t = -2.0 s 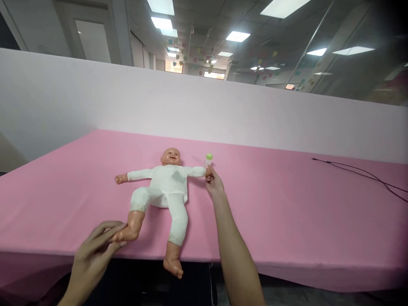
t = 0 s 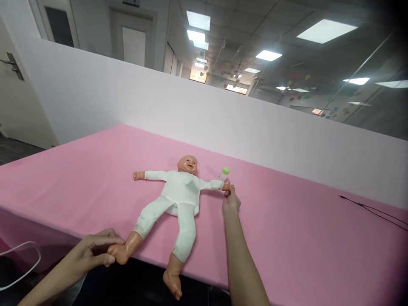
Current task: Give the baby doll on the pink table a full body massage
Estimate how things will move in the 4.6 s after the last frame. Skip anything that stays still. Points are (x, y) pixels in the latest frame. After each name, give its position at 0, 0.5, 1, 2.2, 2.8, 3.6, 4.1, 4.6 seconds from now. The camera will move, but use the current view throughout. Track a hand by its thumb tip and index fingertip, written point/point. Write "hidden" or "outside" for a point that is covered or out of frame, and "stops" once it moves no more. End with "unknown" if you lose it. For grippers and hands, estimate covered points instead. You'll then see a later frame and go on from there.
left hand: (119, 253)/(123, 252) (175, 186)/(177, 184) (124, 257)/(128, 257) (130, 241)/(136, 238) (158, 206)/(161, 198) (174, 190)/(176, 186) (126, 256)/(133, 249) (169, 195)/(171, 190)
right hand: (230, 180)/(230, 187) (193, 183)/(193, 183) (228, 182)/(229, 189) (225, 178)/(226, 182) (218, 177)/(217, 183) (199, 180)/(199, 183) (226, 182)/(226, 190) (200, 180)/(200, 183)

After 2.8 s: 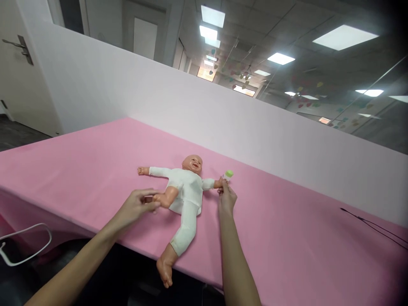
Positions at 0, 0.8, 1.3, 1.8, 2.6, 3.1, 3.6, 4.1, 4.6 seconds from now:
left hand: (162, 204)/(166, 197) (178, 190)/(180, 186) (129, 251)/(135, 244) (173, 194)/(175, 189) (139, 279)/(145, 260) (150, 174)/(145, 171) (159, 167)/(153, 168) (182, 171)/(180, 171) (159, 158)/(158, 164)
right hand: (222, 180)/(220, 185) (204, 181)/(203, 184) (229, 185)/(229, 193) (205, 181)/(203, 185) (230, 194)/(232, 193) (163, 278)/(184, 242) (212, 272)/(214, 258) (204, 213)/(199, 207) (214, 244)/(207, 231)

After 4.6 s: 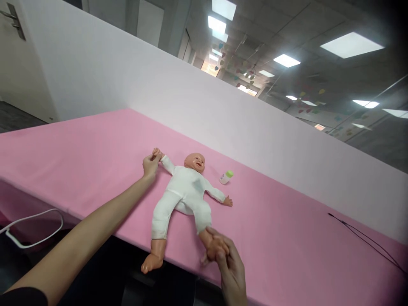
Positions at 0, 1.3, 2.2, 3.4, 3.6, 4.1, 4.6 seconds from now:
left hand: (162, 154)/(161, 160) (170, 156)/(169, 161) (161, 151)/(160, 160) (167, 154)/(165, 160) (185, 169)/(184, 166) (168, 155)/(167, 161) (185, 170)/(185, 168)
right hand: (216, 244)/(209, 231) (217, 241)/(212, 234) (204, 260)/(201, 246) (209, 242)/(202, 227) (208, 204)/(202, 199) (210, 245)/(204, 231) (206, 210)/(201, 203)

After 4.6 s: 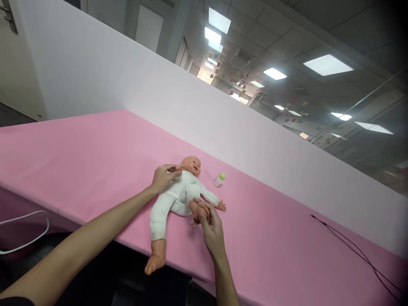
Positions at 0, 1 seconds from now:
right hand: (200, 210)/(195, 203) (195, 200)/(192, 195)

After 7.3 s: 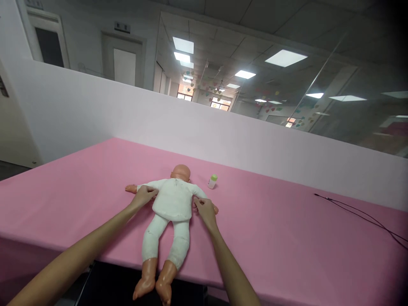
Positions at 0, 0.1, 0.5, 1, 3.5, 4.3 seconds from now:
right hand: (194, 195)/(192, 205) (193, 192)/(191, 195) (178, 197)/(181, 189) (211, 178)/(209, 175) (179, 183)/(174, 179) (185, 190)/(181, 194)

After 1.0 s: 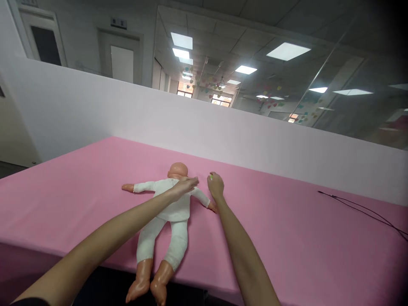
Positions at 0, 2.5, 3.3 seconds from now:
left hand: (198, 177)/(199, 183) (174, 179)/(178, 179) (170, 186)/(170, 190)
right hand: (210, 176)/(208, 173) (175, 182)/(170, 178) (183, 189)/(179, 193)

